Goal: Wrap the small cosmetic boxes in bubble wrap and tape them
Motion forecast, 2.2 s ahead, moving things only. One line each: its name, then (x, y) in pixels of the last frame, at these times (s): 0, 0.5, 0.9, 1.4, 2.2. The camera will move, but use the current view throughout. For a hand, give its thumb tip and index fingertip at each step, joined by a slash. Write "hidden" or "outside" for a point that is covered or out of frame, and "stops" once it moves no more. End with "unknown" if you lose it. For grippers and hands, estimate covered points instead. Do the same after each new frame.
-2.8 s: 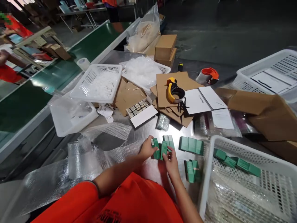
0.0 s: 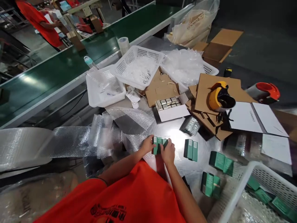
bubble wrap sheet: (141, 146) (144, 145) (147, 146) (153, 147) (153, 149)
left hand: (154, 146)/(154, 136) (147, 145)/(151, 142) (142, 149)/(147, 141) (142, 149)/(147, 140) (150, 146)/(149, 142)
right hand: (162, 144)/(167, 139) (154, 147)/(164, 142) (153, 146)/(164, 141) (149, 148)/(159, 143) (160, 149)/(162, 146)

